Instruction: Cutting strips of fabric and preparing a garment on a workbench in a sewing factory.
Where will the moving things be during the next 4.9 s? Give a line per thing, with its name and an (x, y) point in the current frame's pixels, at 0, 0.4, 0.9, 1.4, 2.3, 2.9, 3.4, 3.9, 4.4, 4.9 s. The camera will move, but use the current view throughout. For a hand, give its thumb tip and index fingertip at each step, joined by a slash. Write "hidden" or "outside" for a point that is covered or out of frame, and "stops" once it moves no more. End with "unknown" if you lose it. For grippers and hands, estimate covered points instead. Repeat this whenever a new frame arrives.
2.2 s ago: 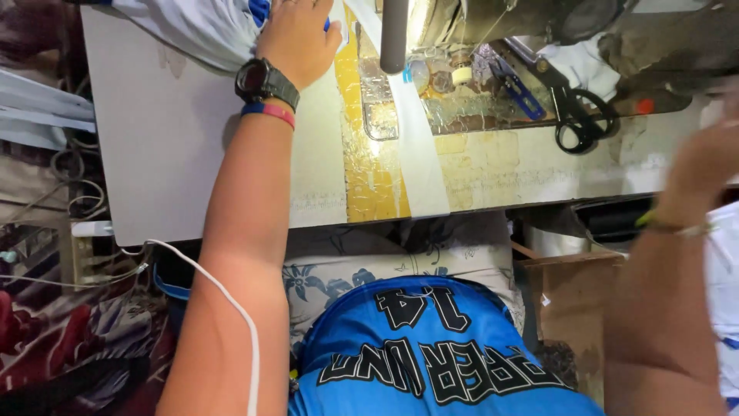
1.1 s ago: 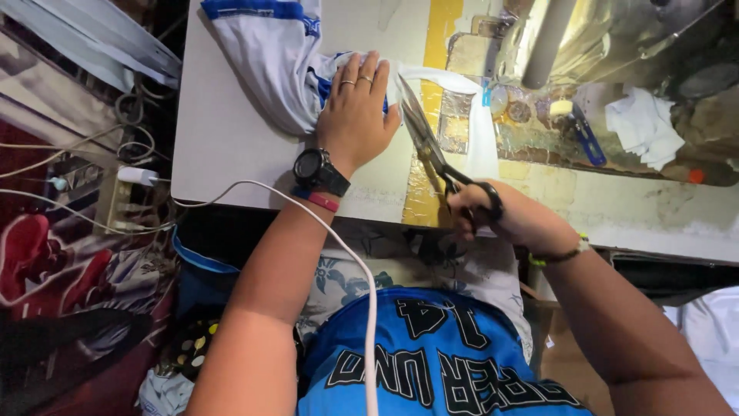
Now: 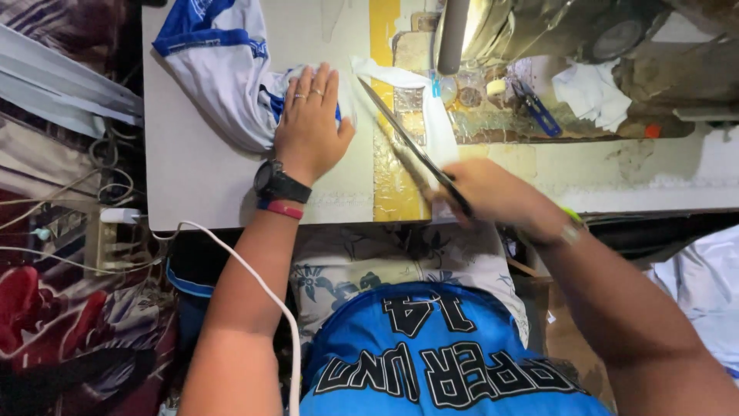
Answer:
large black-handled scissors: (421, 156) (584, 154) (579, 116) (580, 125) stops
white and blue jersey: (237, 81) (263, 113) stops
long white fabric strip: (438, 133) (452, 156) (390, 132) (468, 211) (469, 185) (447, 193) (435, 204) (449, 205) (479, 193) (446, 188)
left hand: (345, 121)/(340, 75) (429, 114)/(418, 123) (331, 44)/(329, 31) (457, 192)/(441, 167) (462, 186)/(466, 180) (422, 213)/(422, 195) (196, 227)/(193, 227) (318, 277)/(307, 275) (486, 190)/(485, 182) (451, 173)/(462, 162)
right hand: (430, 196)/(447, 211) (561, 186)/(578, 209) (574, 167)/(599, 147) (469, 201)/(451, 157) (475, 174)/(478, 172) (455, 180)/(456, 172) (457, 179)/(458, 170) (464, 180)/(474, 179) (490, 170)/(490, 170) (590, 161)/(603, 147)

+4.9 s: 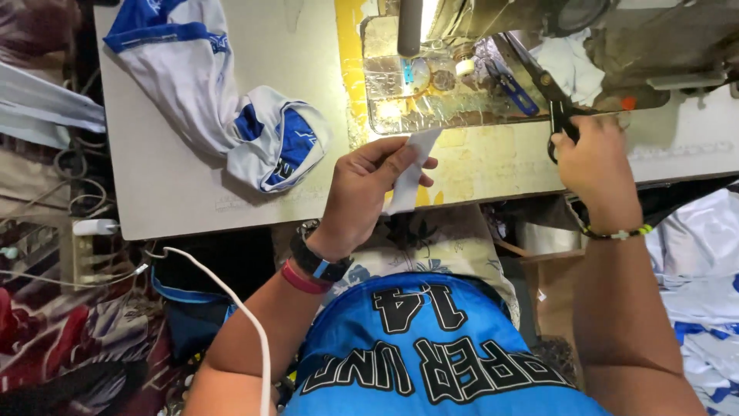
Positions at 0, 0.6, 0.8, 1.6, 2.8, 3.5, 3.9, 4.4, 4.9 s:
large black-handled scissors: (551, 97) (546, 192) (587, 161) (500, 136) (430, 206) (428, 199) (429, 202) (431, 200) (534, 155)
long white fabric strip: (410, 171) (403, 165) (439, 176) (392, 148) (392, 141) (392, 147) (396, 148) (403, 145) (405, 188)
left hand: (413, 155)/(425, 143) (410, 159)/(422, 146) (440, 167)/(451, 164) (392, 138)/(402, 133) (391, 137)/(396, 130) (393, 136)/(395, 130) (398, 134)/(402, 132) (403, 135)/(408, 134) (417, 169)/(432, 149)
right hand: (560, 131)/(573, 116) (530, 260)/(541, 247) (498, 233)/(521, 222) (460, 209)/(479, 207) (428, 273)/(431, 259) (422, 258)/(433, 250) (421, 251)/(436, 253) (424, 251)/(435, 254) (516, 205)/(533, 209)

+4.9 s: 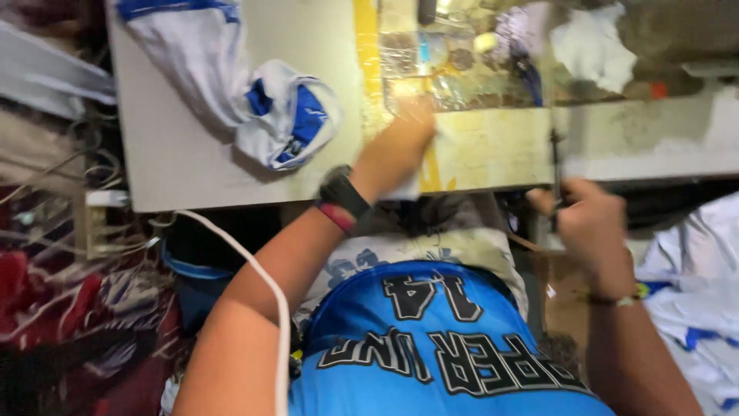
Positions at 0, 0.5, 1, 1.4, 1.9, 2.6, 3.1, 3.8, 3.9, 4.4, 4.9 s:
large black-handled scissors: (555, 144) (571, 93) stops
white and blue jersey: (225, 79) (225, 79) (341, 67) (328, 103) (332, 114) (316, 119) (287, 155) (302, 134) (302, 133) (312, 111) (332, 118)
long white fabric strip: (418, 173) (244, 179) (240, 118) hidden hidden hidden hidden hidden hidden hidden (342, 248)
left hand: (431, 155)/(448, 134) (190, 78)/(193, 76) outside (271, 75)/(273, 83) (283, 102)/(275, 81) (208, 129)/(212, 103) (356, 63)/(363, 51) (399, 108)/(411, 69) (398, 101)/(411, 63) (380, 48)/(383, 41) (447, 297)/(464, 288)
right hand: (533, 197)/(550, 202) (468, 141)/(450, 125) (418, 180)/(408, 175) (404, 192)/(400, 180) (408, 144)/(415, 149) (386, 120)/(387, 108) (440, 169)/(440, 162) (423, 161)/(433, 152) (426, 157)/(434, 146) (433, 130)/(437, 113) (433, 151)/(419, 135)

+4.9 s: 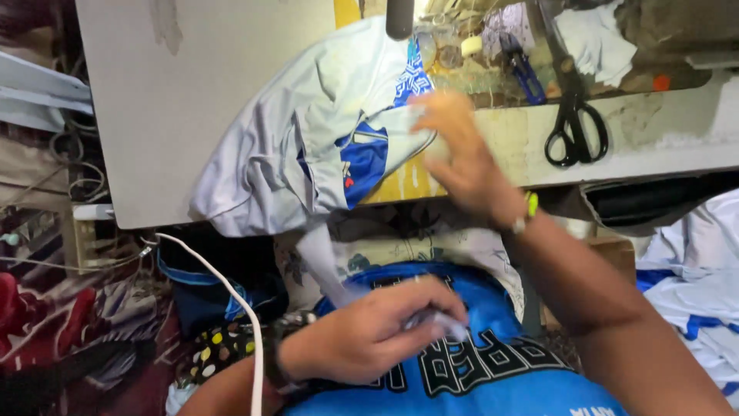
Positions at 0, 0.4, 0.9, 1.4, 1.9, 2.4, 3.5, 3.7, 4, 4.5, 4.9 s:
white and blue jersey: (318, 133) (311, 133) (302, 131) (313, 130) (313, 130) (313, 130) (313, 130) (313, 130) (313, 130) (313, 130) (303, 135)
long white fabric strip: (329, 272) (423, 169) (417, 161) (424, 157) (427, 163) (428, 177) (425, 176) (421, 168) (414, 155) (413, 150) (392, 95)
left hand: (437, 323)/(456, 311) (420, 125)/(398, 116) (394, 93)/(376, 85) (421, 108)/(430, 118) (436, 143)/(436, 148) (432, 156)/(440, 154) (432, 156)/(436, 154) (424, 146)/(433, 150) (417, 137)/(420, 144) (416, 134)/(419, 136) (393, 85)/(392, 91)
right hand: (424, 164)/(410, 147) (462, 161)/(444, 146) (415, 111)/(416, 112) (428, 116)/(431, 109) (451, 118)/(440, 127) (440, 134)/(439, 138) (435, 135)/(433, 133) (435, 123)/(434, 128) (430, 116)/(428, 125) (431, 110)/(427, 119) (425, 111)/(429, 96)

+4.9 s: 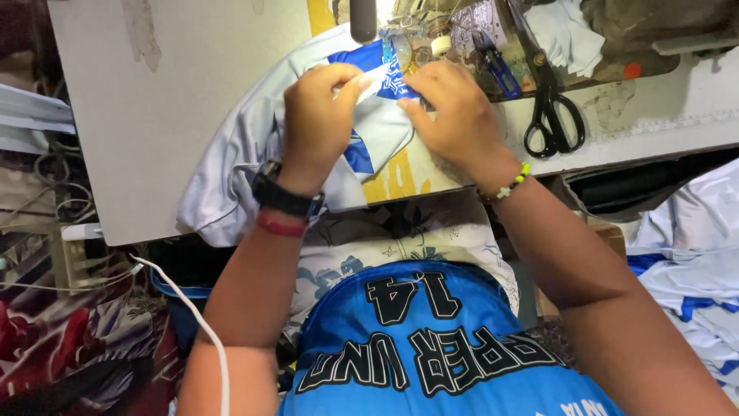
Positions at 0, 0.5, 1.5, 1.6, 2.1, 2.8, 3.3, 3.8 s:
white and blue jersey: (283, 136) (287, 132) (290, 133) (291, 133) (285, 129) (270, 118) stops
long white fabric strip: (367, 90) (355, 179) (359, 184) (360, 184) (355, 183) (344, 172) (344, 178) (347, 179)
left hand: (368, 81)/(367, 86) (388, 70)/(379, 88) (384, 70)/(377, 66) (381, 70)/(377, 65) (372, 89)/(381, 85) (379, 77)/(384, 72) (380, 74)/(386, 67) (381, 76)/(388, 73)
right hand: (402, 104)/(405, 89) (393, 124)/(397, 95) (396, 124)/(401, 95) (397, 124)/(401, 87) (394, 121)/(397, 82) (387, 118)/(392, 70) (387, 116)/(393, 67) (626, 61)/(665, 33)

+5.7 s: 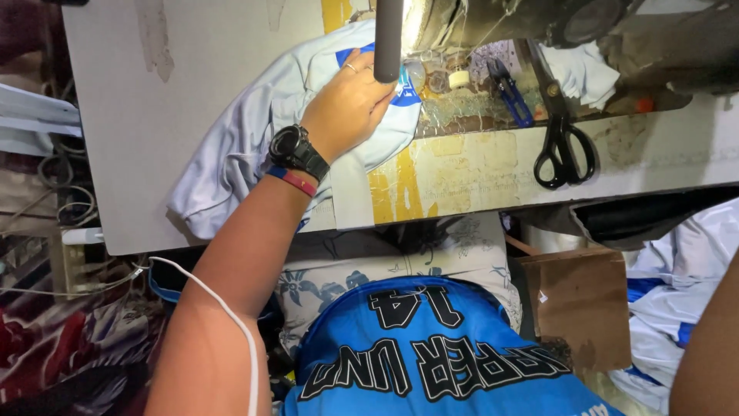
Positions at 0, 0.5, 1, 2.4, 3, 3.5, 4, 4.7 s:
white and blue jersey: (277, 121) (278, 126) (279, 130) (246, 99) (248, 94) stops
blue thread snips: (510, 97) (510, 97) (510, 97) (424, 83) (416, 84) (417, 83) (415, 77) (415, 76)
left hand: (392, 91)/(396, 95) (393, 92)/(395, 95) (370, 91)/(374, 103) (408, 100)/(384, 74) stops

